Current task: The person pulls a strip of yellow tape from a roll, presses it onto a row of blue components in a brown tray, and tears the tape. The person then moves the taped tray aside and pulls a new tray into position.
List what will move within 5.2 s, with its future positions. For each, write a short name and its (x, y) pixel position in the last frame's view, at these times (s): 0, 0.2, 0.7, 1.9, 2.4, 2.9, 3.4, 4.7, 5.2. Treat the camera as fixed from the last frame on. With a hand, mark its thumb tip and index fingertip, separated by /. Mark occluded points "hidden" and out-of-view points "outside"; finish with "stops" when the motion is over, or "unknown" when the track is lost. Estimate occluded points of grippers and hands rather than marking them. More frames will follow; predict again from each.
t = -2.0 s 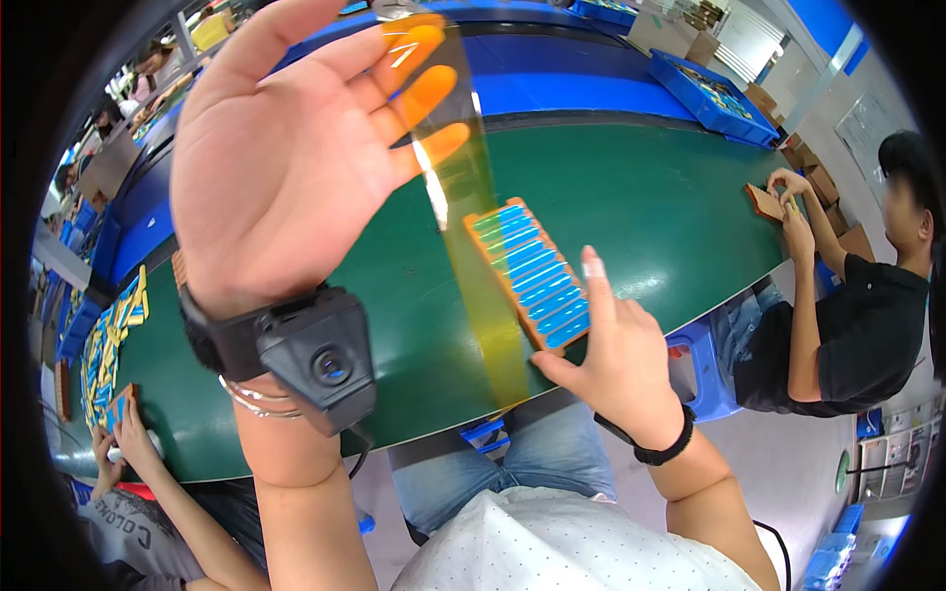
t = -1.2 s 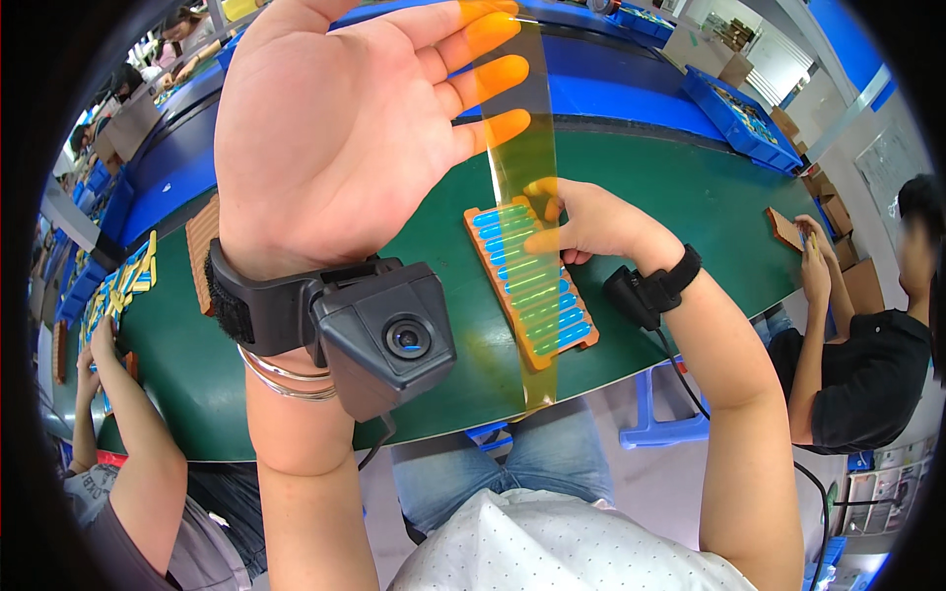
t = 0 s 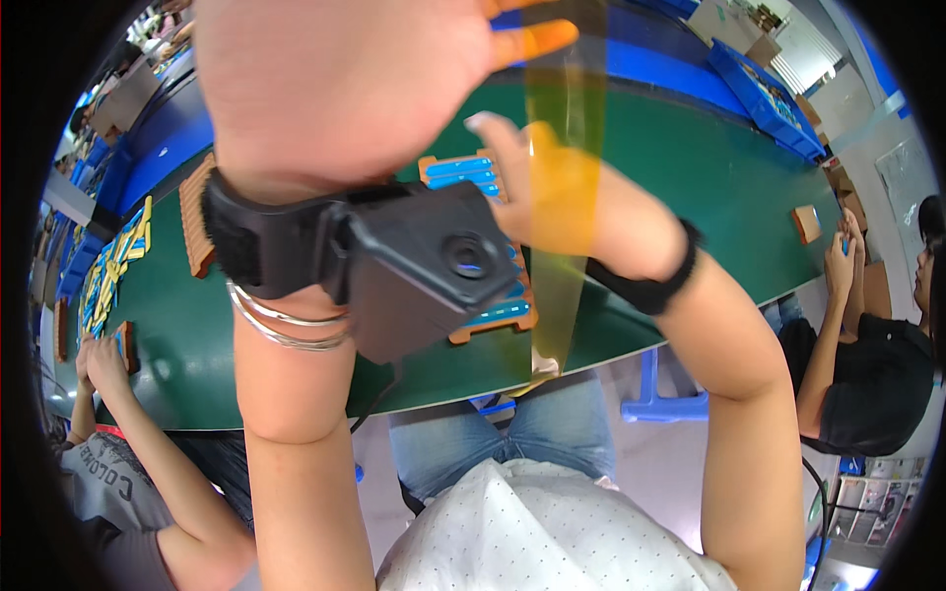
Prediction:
yellow tape strip: (563, 177) (533, 205) (572, 216) (474, 191) (464, 209) (462, 208) (466, 201) (464, 215) (243, 160)
brown grooved tray: (476, 244) (464, 266) (464, 266) (464, 266) (464, 266) (464, 266) (464, 266) (464, 266) (454, 260)
row of blue components: (476, 241) (464, 266) (464, 266) (464, 266) (464, 266) (464, 266) (464, 266) (464, 266) (361, 289)
right hand: (469, 213)/(500, 177) (617, 418)/(628, 378) (542, 454)/(542, 426) (534, 377)/(526, 352) (520, 383)/(504, 361) (528, 378)/(506, 354) (528, 381)/(504, 352) (463, 141)/(471, 174) (446, 329)/(405, 270)

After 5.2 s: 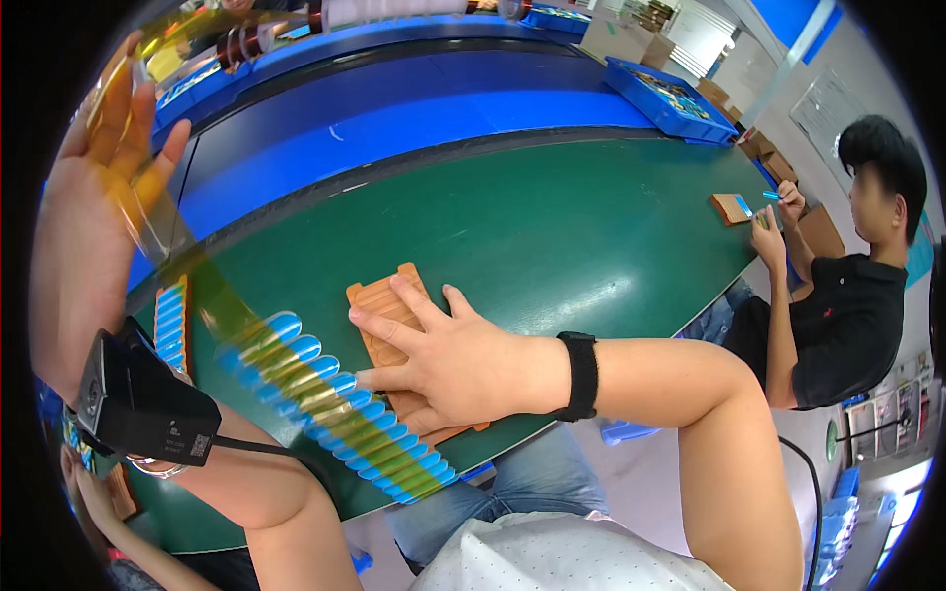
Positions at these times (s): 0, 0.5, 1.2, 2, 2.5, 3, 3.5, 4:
yellow tape strip: (207, 288) (362, 250) (556, 374) (377, 256) (307, 287) (244, 320) (192, 352) (375, 322)
brown grooved tray: (414, 355) (627, 230) (624, 221) stops
brown grooved tray: (171, 328) (171, 328) (171, 328) (171, 328) (198, 318) (210, 310) (280, 345) (415, 395)
row of blue components: (337, 406) (402, 438) hidden hidden hidden hidden hidden hidden
row of blue components: (170, 327) (170, 327) (170, 327) (170, 327) (198, 318) (210, 310) (280, 345) (415, 395)
left hand: (109, 111)/(144, 72) (223, 33)/(348, 21) (443, 351)/(554, 379) unknown
right hand: (421, 413)/(373, 366) (605, 245)/(588, 202) (600, 517)/(601, 510) (478, 270)/(449, 245) (241, 225)/(182, 256) (224, 238)/(184, 268) (336, 279)/(284, 290) (405, 327)/(372, 342)

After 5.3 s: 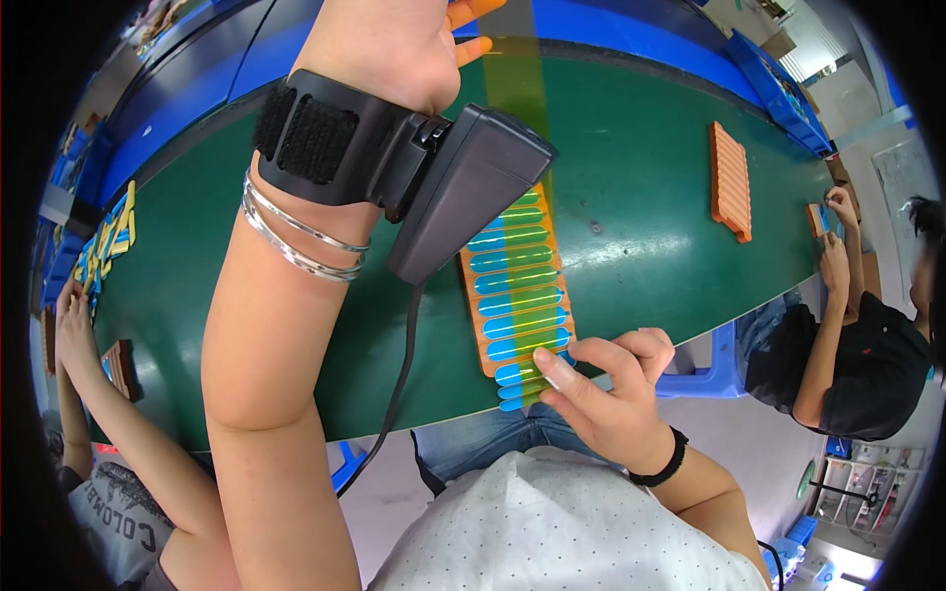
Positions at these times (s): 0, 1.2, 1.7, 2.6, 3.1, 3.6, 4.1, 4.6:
yellow tape strip: (517, 96) (515, 215) (494, 193) (407, 68) (561, 242) (670, 276) (840, 211) (799, 130)
row of blue components: (514, 273) (514, 273) (514, 273) (420, 498) hidden hidden hidden hidden
left hand: outside outside (400, 7)/(474, 57) unknown
right hand: (546, 396)/(539, 361) (533, 229)/(529, 252) (507, 108)/(507, 133) (315, 172)/(311, 180) (568, 360)/(552, 329) (660, 495)/(658, 488) (666, 427)/(663, 350) (673, 299)/(682, 244)

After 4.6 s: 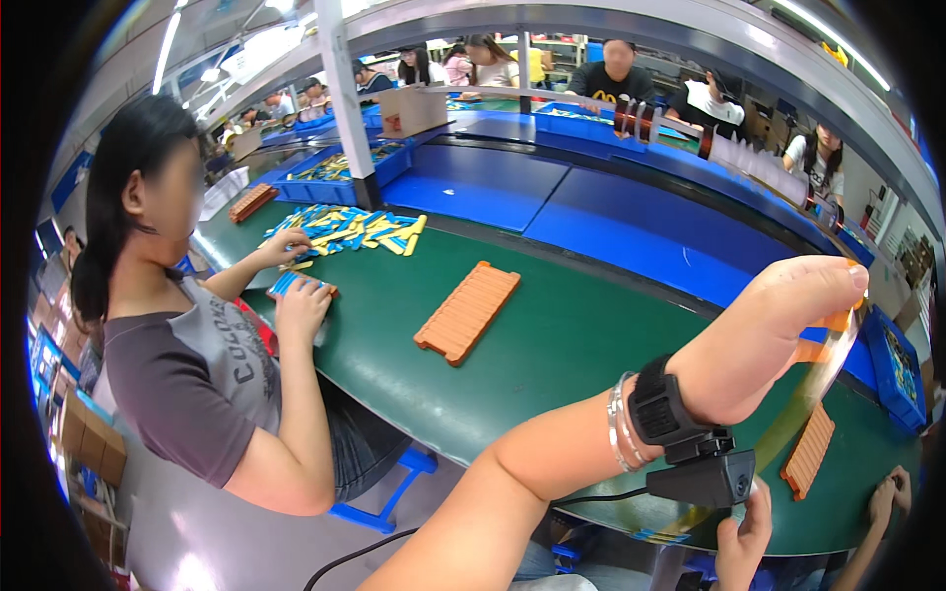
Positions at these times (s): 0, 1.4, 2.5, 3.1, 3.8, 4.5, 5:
yellow tape strip: (813, 384) (786, 396) (786, 401) (781, 412) (782, 412) (764, 382) (749, 363)
left hand: (857, 256)/(851, 305) (836, 242)/(834, 301) (836, 290)/(829, 320) (827, 301)/(825, 318) (827, 315)/(827, 318) (748, 223)/(816, 227) (677, 167)/(756, 203)
right hand: (720, 512)/(743, 477) (706, 493)/(717, 491) (703, 496)/(715, 493) (716, 503)/(717, 493) (721, 510)/(719, 492) (707, 497)/(706, 490) (800, 488)/(833, 454)

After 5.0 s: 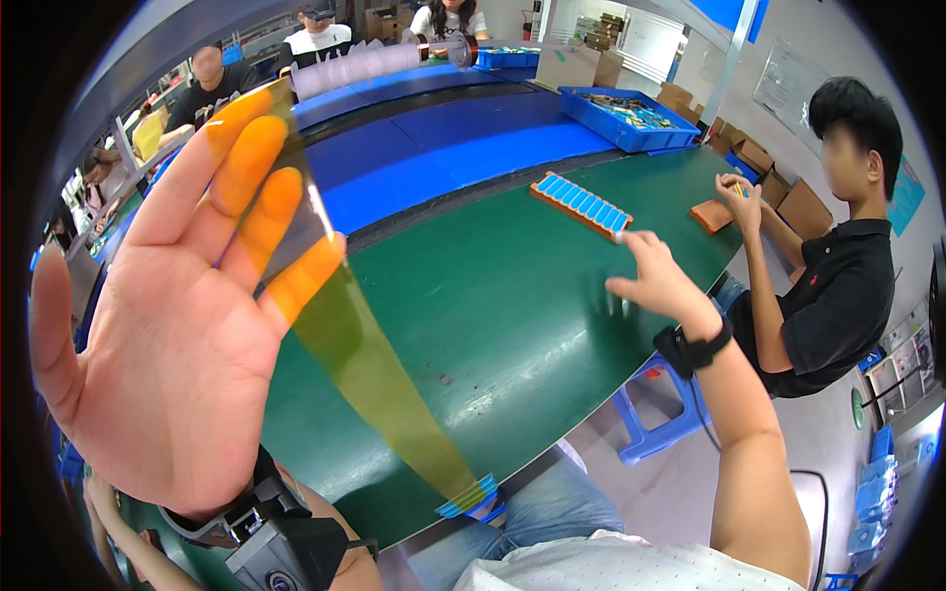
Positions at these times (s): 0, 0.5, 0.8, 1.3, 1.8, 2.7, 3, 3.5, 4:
yellow tape strip: (347, 318) (330, 317) (330, 324) (345, 328) (363, 332) (405, 388) (414, 401) (421, 414) (422, 418)
brown grooved tray: (581, 205) (582, 207) (573, 243) (457, 357) (437, 359) (420, 426) stops
row of blue components: (581, 204) (582, 204) (573, 240) (456, 355) (436, 356) (420, 426) stops
left hand: (56, 289)/(203, 147) (56, 262)/(225, 111) (61, 222)/(207, 108) unknown
right hand: (612, 286)/(618, 232) (605, 246)/(626, 189) (597, 289)/(619, 216) (488, 428)/(482, 311) (384, 357)/(403, 285) (443, 367)/(444, 310) (505, 484)/(481, 482) (510, 471)/(472, 467) (502, 472)/(471, 462)

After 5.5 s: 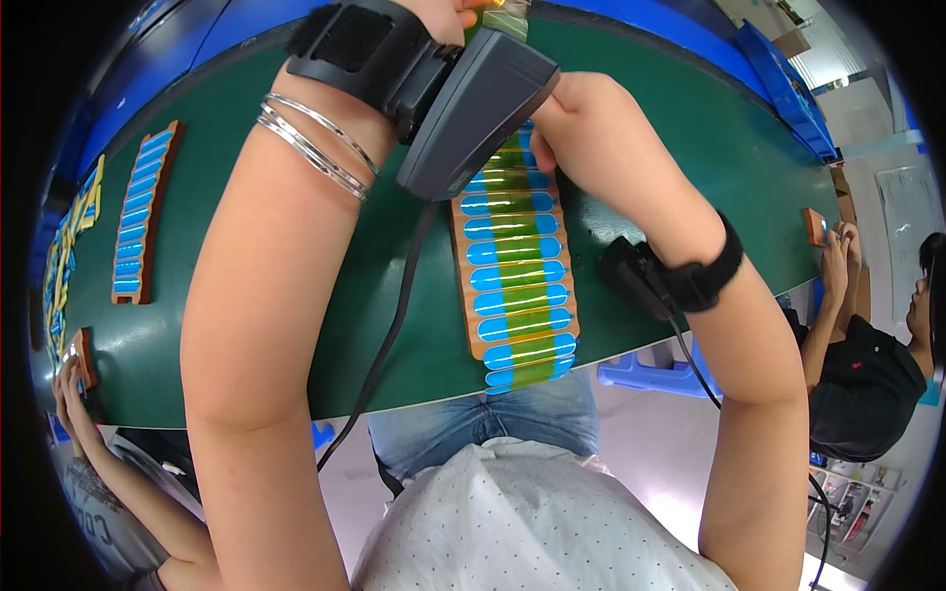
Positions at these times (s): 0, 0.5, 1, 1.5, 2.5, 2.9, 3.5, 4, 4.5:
yellow tape strip: (510, 199) (528, 153) (583, 14) (521, 250) (845, 110) hidden hidden (468, 57) (497, 94)
brown grooved tray: (513, 244) (574, 320) (712, 171) (733, 160) stops
brown grooved tray: (145, 211) (145, 211) (145, 211) (145, 211) (145, 211) (145, 211) (302, 212) (460, 231) (461, 268)
row of blue components: (513, 244) (520, 254) (541, 286) (491, 370) (548, 391) hidden hidden hidden hidden
row of blue components: (142, 211) (142, 211) (142, 211) (142, 211) (142, 211) (142, 211) (282, 209) (461, 229) (461, 268)
right hand: (523, 94)/(518, 130) (548, 157)/(534, 81) (693, 188)/(689, 130) (526, 396)/(507, 342) (617, 253)/(573, 204) (234, 133)/(168, 135) (275, 149)/(229, 166) (464, 159)/(400, 186) (563, 225)/(529, 159)

